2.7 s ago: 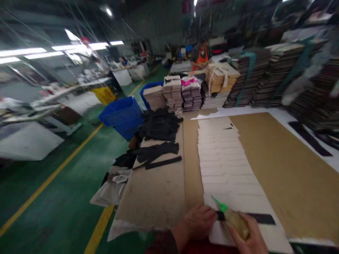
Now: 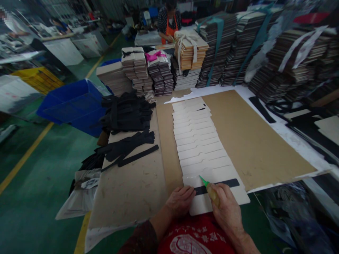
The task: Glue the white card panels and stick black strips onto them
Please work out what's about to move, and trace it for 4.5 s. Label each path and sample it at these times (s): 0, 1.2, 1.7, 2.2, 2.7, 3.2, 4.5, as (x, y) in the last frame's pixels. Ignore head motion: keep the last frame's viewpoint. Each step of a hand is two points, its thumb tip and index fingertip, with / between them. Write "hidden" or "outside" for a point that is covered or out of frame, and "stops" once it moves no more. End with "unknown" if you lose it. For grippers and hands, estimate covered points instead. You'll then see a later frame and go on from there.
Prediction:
glue bottle with green nozzle: (212, 193) (229, 187) (236, 185) (239, 185) (237, 187) (247, 177) (223, 175)
right hand: (215, 195)/(212, 187) (229, 191)/(227, 184) (235, 189)/(235, 182) (240, 188)/(239, 181) (237, 190)/(236, 183) (243, 177)/(252, 176) (222, 178)/(223, 172)

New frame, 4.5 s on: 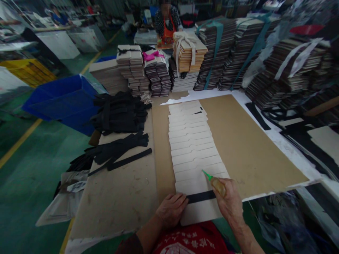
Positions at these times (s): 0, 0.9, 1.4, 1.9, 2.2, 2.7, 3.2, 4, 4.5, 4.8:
glue bottle with green nozzle: (217, 184) (196, 190) (191, 191) (203, 188) (202, 189) (195, 179) (193, 180) (200, 178) (199, 177) (203, 176)
left hand: (183, 212)/(188, 201) (184, 212)/(188, 202) (184, 213)/(188, 202) (183, 212)/(188, 202) (184, 212)/(188, 202) (171, 184)/(177, 175) stops
right hand: (215, 187)/(217, 181) (196, 192)/(196, 186) (191, 193)/(190, 186) (201, 190)/(202, 183) (201, 190)/(202, 184) (193, 182)/(197, 176) (192, 183)/(191, 174) (200, 180)/(198, 174) (202, 180)/(200, 173) (204, 179)/(202, 172)

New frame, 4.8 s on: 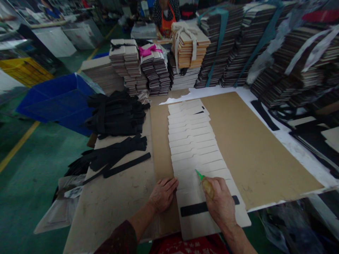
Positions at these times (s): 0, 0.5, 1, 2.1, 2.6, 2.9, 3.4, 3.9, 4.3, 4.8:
glue bottle with green nozzle: (207, 186) (213, 184) (223, 181) (233, 178) (232, 179) (235, 165) (227, 167) (210, 171) (203, 173) (186, 178)
right hand: (208, 189)/(206, 181) (214, 187)/(211, 179) (223, 185)/(221, 178) (232, 181)/(233, 175) (228, 181)/(234, 176) (232, 166)/(237, 162) (224, 169)/(226, 165) (211, 173)/(210, 167) (201, 175)/(201, 169) (188, 181)/(185, 174)

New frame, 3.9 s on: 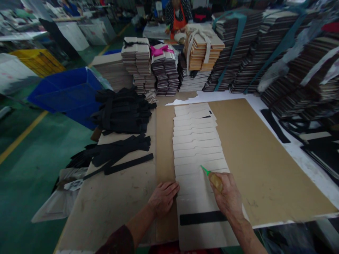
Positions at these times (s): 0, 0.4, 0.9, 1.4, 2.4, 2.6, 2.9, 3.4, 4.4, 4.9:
glue bottle with green nozzle: (214, 180) (207, 180) (188, 185) (205, 183) (190, 174) (188, 174) (189, 174) (193, 174) (202, 171) (210, 170)
left hand: (171, 197)/(180, 188) (172, 199)/(180, 188) (174, 199)/(180, 188) (172, 198)/(180, 189) (173, 179)/(178, 170) stops
right hand: (215, 182)/(215, 176) (205, 183)/(205, 176) (191, 187)/(188, 180) (205, 185)/(205, 178) (189, 176)/(191, 169) (188, 176)/(189, 169) (191, 177)/(188, 169) (197, 177)/(194, 170) (204, 173)/(201, 167) (212, 171)/(211, 166)

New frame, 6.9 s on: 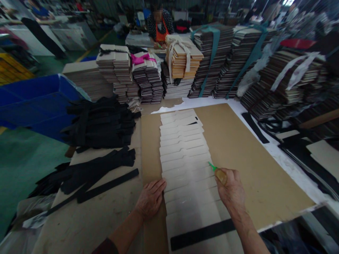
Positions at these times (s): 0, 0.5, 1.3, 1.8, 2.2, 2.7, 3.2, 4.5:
glue bottle with green nozzle: (220, 175) (215, 177) (219, 167) (203, 171) (196, 173) (189, 173) (177, 178) (189, 175)
right hand: (218, 178)/(219, 172) (211, 179)/(216, 173) (215, 169)/(220, 164) (203, 173)/(205, 168) (196, 174)/(197, 168) (187, 176)/(187, 170) (177, 180)/(175, 173) (186, 177)/(188, 171)

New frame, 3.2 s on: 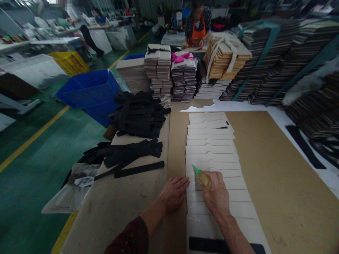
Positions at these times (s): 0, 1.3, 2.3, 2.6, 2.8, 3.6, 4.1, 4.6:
glue bottle with green nozzle: (204, 179) (217, 180) (203, 169) (200, 169) (211, 169) (215, 168) (212, 168) (229, 167)
left hand: (185, 193)/(191, 184) (182, 193)/(190, 184) (184, 171)/(191, 164) (184, 171)/(190, 164) stops
right hand: (204, 182)/(203, 175) (214, 181)/(216, 176) (202, 171)/(202, 164) (201, 171)/(200, 165) (209, 171)/(210, 166) (216, 171)/(215, 164) (216, 171)/(213, 164) (227, 169)/(227, 164)

